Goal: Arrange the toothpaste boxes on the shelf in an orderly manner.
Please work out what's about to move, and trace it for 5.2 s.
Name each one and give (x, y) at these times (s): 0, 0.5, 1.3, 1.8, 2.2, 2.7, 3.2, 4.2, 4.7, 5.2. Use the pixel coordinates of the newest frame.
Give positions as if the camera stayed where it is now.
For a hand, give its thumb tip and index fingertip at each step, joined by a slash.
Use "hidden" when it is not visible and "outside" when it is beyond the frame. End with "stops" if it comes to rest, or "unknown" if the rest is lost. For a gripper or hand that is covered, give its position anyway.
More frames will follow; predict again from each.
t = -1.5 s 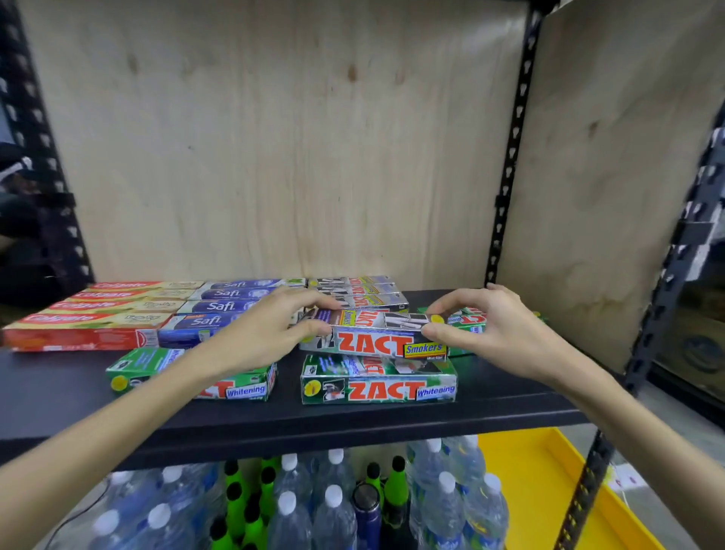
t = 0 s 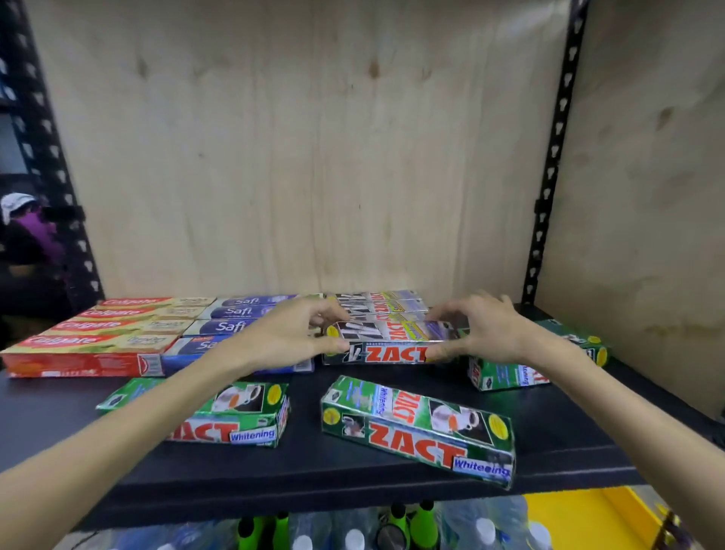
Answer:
green Zact Whitening toothpaste box: hidden hidden (506, 332) (508, 324) (485, 312) (468, 302) (473, 297) stops
green Zact Whitening toothpaste box: (537, 365) (537, 365) (537, 365) (537, 365) (537, 365) (537, 365) (537, 365) (556, 345) (525, 349) (510, 334)
left hand: (348, 346)/(352, 320) (345, 353)/(350, 318) (465, 326)/(471, 326) (478, 325)/(477, 329) (450, 306)/(450, 302) (438, 300)/(431, 284) (535, 348)/(519, 338) (512, 337)/(501, 332) (554, 373)/(508, 338) (488, 346)/(481, 314)
right hand: (422, 353)/(425, 317) (411, 356)/(428, 306) (553, 303)/(546, 324) (548, 304)/(540, 328) (521, 311)/(519, 286) (504, 302)/(502, 285) (561, 301)/(552, 302) (555, 357)/(582, 345) (575, 378)/(534, 354) (540, 334)/(567, 302)

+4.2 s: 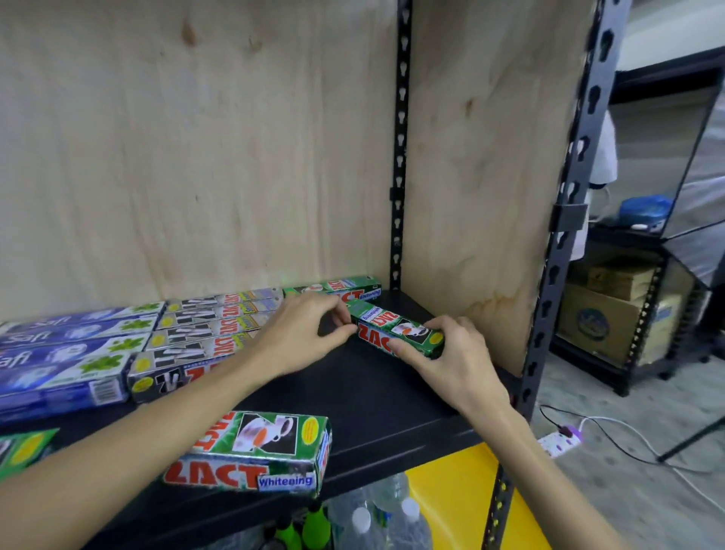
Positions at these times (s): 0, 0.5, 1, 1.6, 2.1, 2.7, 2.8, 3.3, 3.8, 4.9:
green Zact Whitening toothpaste box: (392, 330) (362, 338) (363, 323) (341, 305) stops
green Zact Whitening toothpaste box: (240, 451) (240, 451) (240, 451) (240, 451) (240, 451) (265, 423) (266, 423) (395, 381) (364, 370) (350, 314)
left hand: (356, 327)/(348, 322) (382, 360)/(357, 328) (340, 339)/(337, 306) (316, 314)/(298, 289) (309, 307)/(295, 293) (198, 471)/(213, 420) (198, 462)/(209, 422) (351, 424)/(336, 399) (377, 414)/(344, 360) (318, 320)/(301, 298)
right hand: (396, 341)/(423, 325) (412, 360)/(377, 341) (391, 320)/(417, 285) (364, 308)/(375, 274) (363, 325)/(390, 279) (292, 502)/(314, 410) (296, 494)/(314, 414) (411, 440)/(448, 386) (404, 398)/(394, 381) (374, 323)/(391, 296)

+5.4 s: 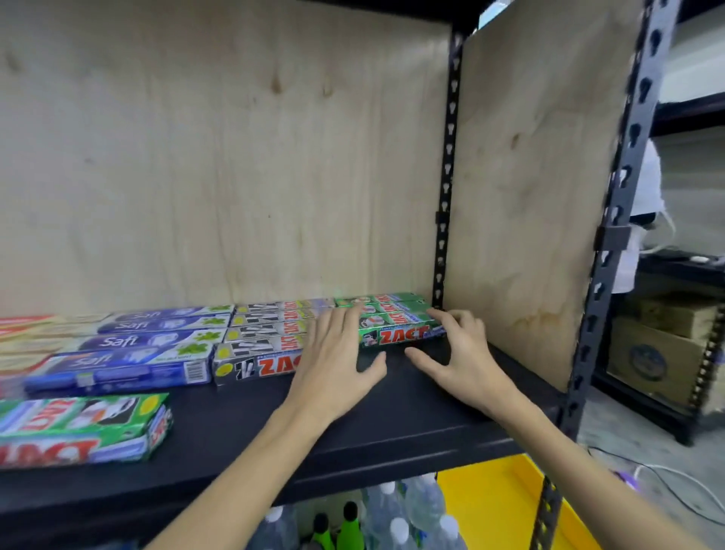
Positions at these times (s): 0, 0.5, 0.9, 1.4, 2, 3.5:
green Zact Whitening toothpaste box: (62, 430) (62, 430) (118, 410) (166, 421) (158, 439) (402, 341)
left hand: (384, 347)/(363, 299) (138, 422)/(95, 375) (9, 445)/outside (60, 470)/outside (115, 548)/(88, 458) (374, 354)/(366, 318)
right hand: (411, 350)/(430, 311) (190, 440)/(234, 372) (82, 451)/(137, 388) (171, 490)/(207, 421) (176, 491)/(134, 477) (429, 342)/(435, 317)

